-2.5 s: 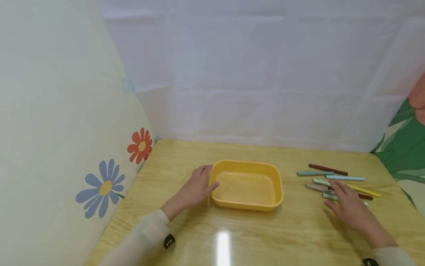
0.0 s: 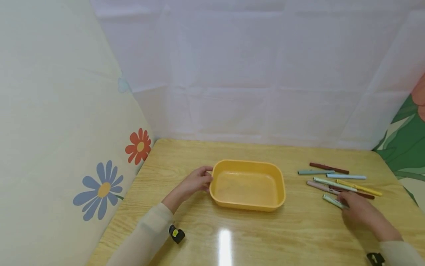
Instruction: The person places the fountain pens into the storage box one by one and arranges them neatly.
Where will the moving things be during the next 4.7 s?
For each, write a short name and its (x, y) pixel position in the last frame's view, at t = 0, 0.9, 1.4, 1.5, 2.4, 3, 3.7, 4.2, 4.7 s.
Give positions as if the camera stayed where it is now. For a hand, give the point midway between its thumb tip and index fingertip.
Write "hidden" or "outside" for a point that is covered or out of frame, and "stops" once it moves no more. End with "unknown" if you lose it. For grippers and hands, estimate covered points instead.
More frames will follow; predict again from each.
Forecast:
pale green fountain pen: (343, 207) (323, 198) (315, 194) (313, 194) (297, 186) (287, 182) (276, 179) (267, 178) (260, 178)
right hand: (324, 203) (303, 190) (296, 185) (295, 185) (280, 175) (271, 172) (261, 170) (253, 169) (245, 170)

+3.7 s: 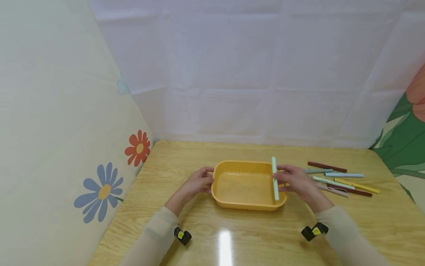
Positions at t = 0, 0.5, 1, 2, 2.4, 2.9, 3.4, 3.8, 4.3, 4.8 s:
pale green fountain pen: (275, 178) (267, 178) (259, 178) (245, 181) (239, 182) (233, 184) (228, 184) stops
right hand: (260, 169) (252, 169) (244, 170) (230, 175) (225, 177) (218, 178) (213, 179) stops

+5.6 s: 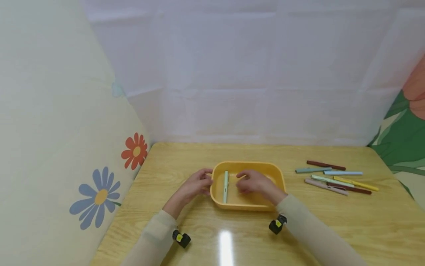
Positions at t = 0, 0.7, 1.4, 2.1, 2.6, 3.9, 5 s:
right hand: (223, 180) (241, 173) (264, 173) (284, 177) (295, 180) (304, 188) (301, 188)

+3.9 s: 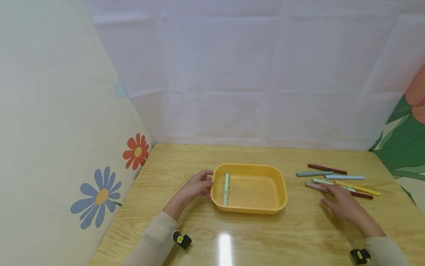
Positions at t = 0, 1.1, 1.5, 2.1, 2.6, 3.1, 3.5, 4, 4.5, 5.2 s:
dusty pink fountain pen: (327, 191) (320, 195) (320, 196) (317, 195) (314, 196) (311, 192) (307, 192) (298, 189) (291, 187) (281, 184)
right hand: (305, 191) (302, 191) (301, 192) (298, 188) (294, 186) (292, 183) (288, 183) (280, 180) (274, 178) (264, 176)

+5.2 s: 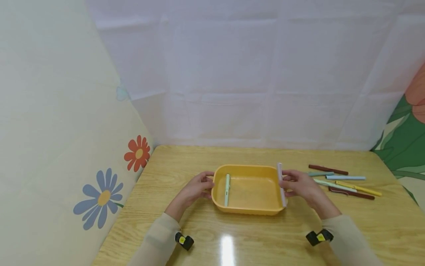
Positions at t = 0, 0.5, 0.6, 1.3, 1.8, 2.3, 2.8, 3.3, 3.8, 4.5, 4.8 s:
dusty pink fountain pen: (282, 185) (274, 184) (272, 184) (263, 185) (257, 186) (253, 186) (249, 187) (246, 187) (240, 189) (236, 188) (234, 189)
right hand: (265, 177) (258, 176) (256, 177) (247, 177) (241, 178) (237, 178) (234, 180) (230, 181) (225, 183) (222, 183) (220, 184)

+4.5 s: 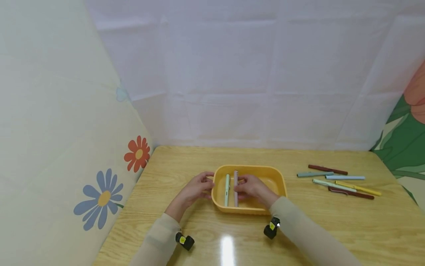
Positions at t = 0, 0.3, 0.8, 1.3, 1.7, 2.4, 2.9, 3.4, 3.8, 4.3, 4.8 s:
right hand: (222, 183) (220, 184) (219, 186) (219, 186) (219, 186) (226, 183) (236, 178) (252, 175) (267, 177) (282, 180) (294, 183)

